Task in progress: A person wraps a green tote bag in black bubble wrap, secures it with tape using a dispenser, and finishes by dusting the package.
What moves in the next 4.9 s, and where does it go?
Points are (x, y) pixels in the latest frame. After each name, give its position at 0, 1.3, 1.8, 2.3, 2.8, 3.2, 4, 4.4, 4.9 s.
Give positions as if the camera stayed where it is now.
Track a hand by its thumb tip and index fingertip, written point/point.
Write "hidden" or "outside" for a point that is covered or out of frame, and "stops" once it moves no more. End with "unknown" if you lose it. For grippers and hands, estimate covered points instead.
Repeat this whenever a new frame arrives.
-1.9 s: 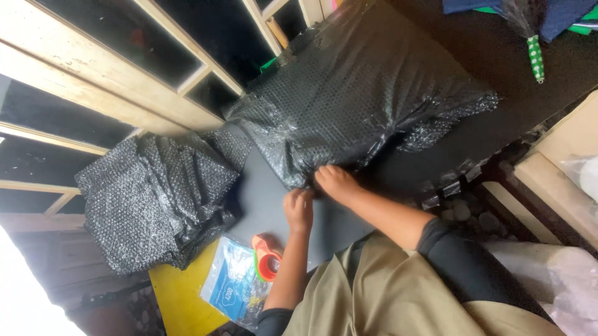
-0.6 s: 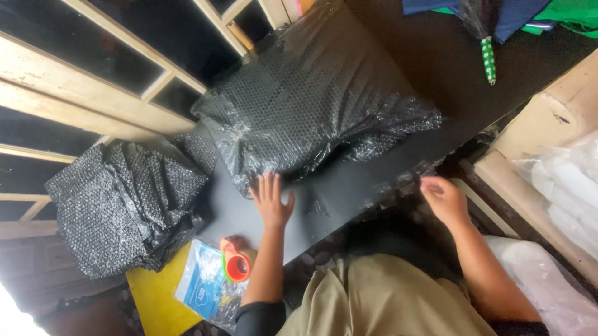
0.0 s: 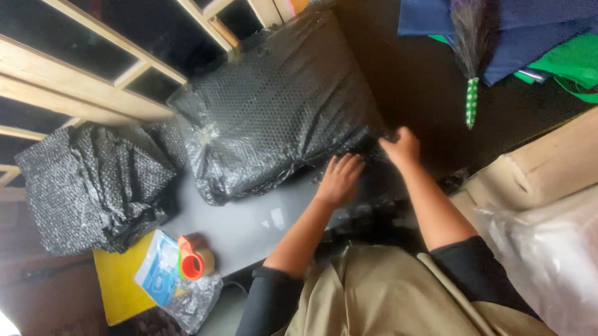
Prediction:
left hand: (355, 185)/(364, 164) (356, 154)/(358, 152) (356, 153)/(359, 149) (317, 163)/(315, 168) (337, 164)/(341, 153) (342, 168)/(344, 162) (347, 165)/(349, 160) (341, 178)/(343, 164) (321, 167)/(316, 160)
right hand: (379, 141)/(396, 135) (369, 157)/(361, 147) (370, 138)/(371, 140) stops

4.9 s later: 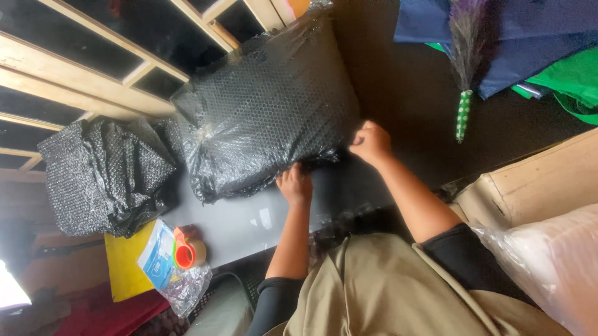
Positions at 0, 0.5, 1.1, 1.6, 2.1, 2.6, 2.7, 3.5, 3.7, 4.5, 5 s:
left hand: (305, 170)/(300, 163) (328, 178)/(328, 173) (324, 162)/(327, 159) (326, 170)/(327, 166) (337, 148)/(339, 147) (336, 145)/(338, 144) (336, 145)/(337, 143) (336, 146)/(336, 143) (336, 144)/(335, 143) (338, 147)/(335, 141) (338, 151)/(336, 143)
right hand: (352, 147)/(357, 145) (357, 151)/(357, 150) (350, 170)/(351, 174) (349, 151)/(353, 153) (351, 142)/(364, 139) (392, 207)/(401, 205) (383, 213)/(388, 210) (349, 175)/(353, 170) (342, 150)/(345, 148) (347, 149)/(347, 144) (343, 147)/(343, 133)

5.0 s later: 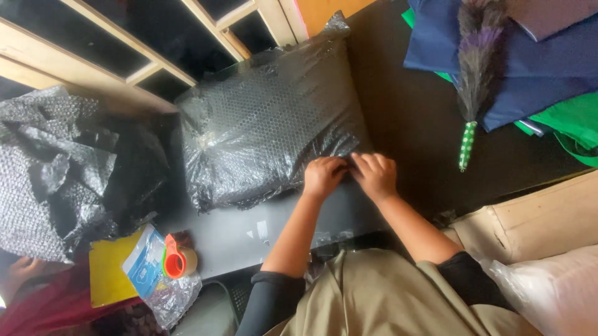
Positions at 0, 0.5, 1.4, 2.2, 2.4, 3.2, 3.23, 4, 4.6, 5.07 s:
black bubble-wrapped package: (275, 125) (272, 124) (269, 135) (244, 186) (273, 181) (294, 130) (293, 130) (280, 150) (282, 158) (278, 156)
left hand: (345, 172)/(344, 164) (280, 222)/(279, 217) (269, 230)/(273, 221) (242, 255)/(241, 243) (240, 244)/(250, 231) (243, 217)/(229, 213) (242, 217)/(231, 212) (218, 223)/(211, 225) (313, 224)/(315, 208) (304, 184)/(301, 184)
right hand: (351, 169)/(352, 155) (358, 172)/(359, 156) (350, 170)/(359, 168) (336, 175)/(370, 175) (365, 216)/(397, 218) (299, 218)/(300, 204) (312, 207)/(314, 192) (373, 169)/(389, 158) (338, 216)/(357, 204) (330, 223)/(349, 214)

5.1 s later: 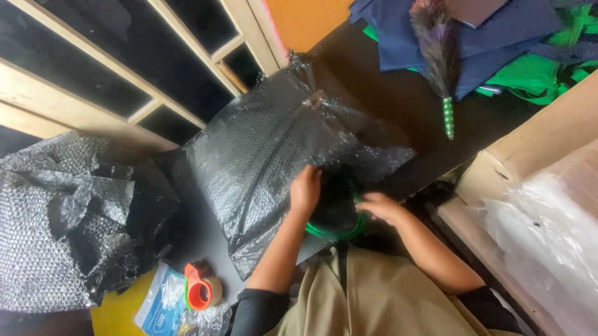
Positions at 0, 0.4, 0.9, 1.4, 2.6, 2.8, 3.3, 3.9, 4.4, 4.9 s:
left hand: (320, 172)/(316, 174) (295, 166)/(295, 165) (318, 187)/(298, 174) (317, 191)/(300, 177) (345, 192)/(352, 177) (344, 195)/(341, 182) (318, 199)/(312, 204) (322, 197)/(319, 191) (318, 195)/(313, 198) (314, 202)/(312, 198)
right hand: (351, 205)/(364, 197) (317, 140)/(321, 149) (330, 142)/(333, 150) (352, 168)/(351, 157) (358, 171)/(363, 167) (366, 168)/(372, 165) (346, 182)/(345, 183) (339, 200)/(328, 176) (339, 195)/(342, 194) (316, 165)/(319, 165)

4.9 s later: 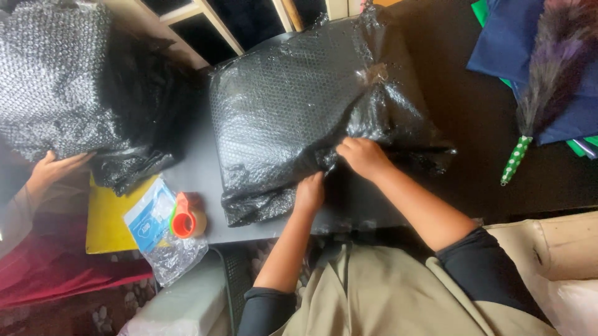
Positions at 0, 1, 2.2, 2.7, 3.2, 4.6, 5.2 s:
left hand: (321, 183)/(321, 178) (318, 172)/(331, 150) (316, 168)/(326, 156) (315, 167)/(324, 156) (315, 166)/(323, 155) (246, 237)/(229, 231) (241, 209)/(234, 202)
right hand: (338, 152)/(342, 153) (358, 153)/(362, 149) (338, 200)/(342, 194) (328, 162)/(334, 160) (323, 163)/(322, 159) (327, 171)/(319, 150) (256, 203)/(253, 202)

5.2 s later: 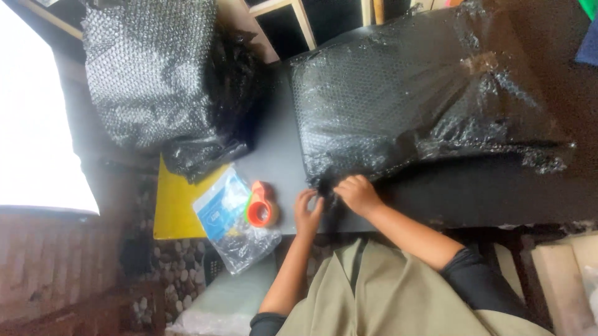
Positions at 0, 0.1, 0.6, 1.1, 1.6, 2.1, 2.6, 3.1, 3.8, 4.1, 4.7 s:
black bubble-wrapped package: (416, 98) (414, 97) (409, 98) (409, 94) (409, 95) (403, 101) (408, 97) (408, 95) (402, 97) (403, 94) (405, 90)
left hand: (323, 198)/(316, 191) (334, 207)/(323, 188) (332, 191)/(336, 184) (325, 179)/(319, 176) (320, 167)/(312, 169) stops
right hand: (338, 193)/(336, 192) (344, 197)/(338, 195) (333, 188)/(333, 191) (333, 167)/(333, 165) (351, 162)/(360, 159) (475, 240)/(473, 241) (439, 230)/(442, 234) (389, 216)/(394, 216) (322, 164)/(319, 163) (320, 154)/(321, 154) (332, 177)/(323, 159)

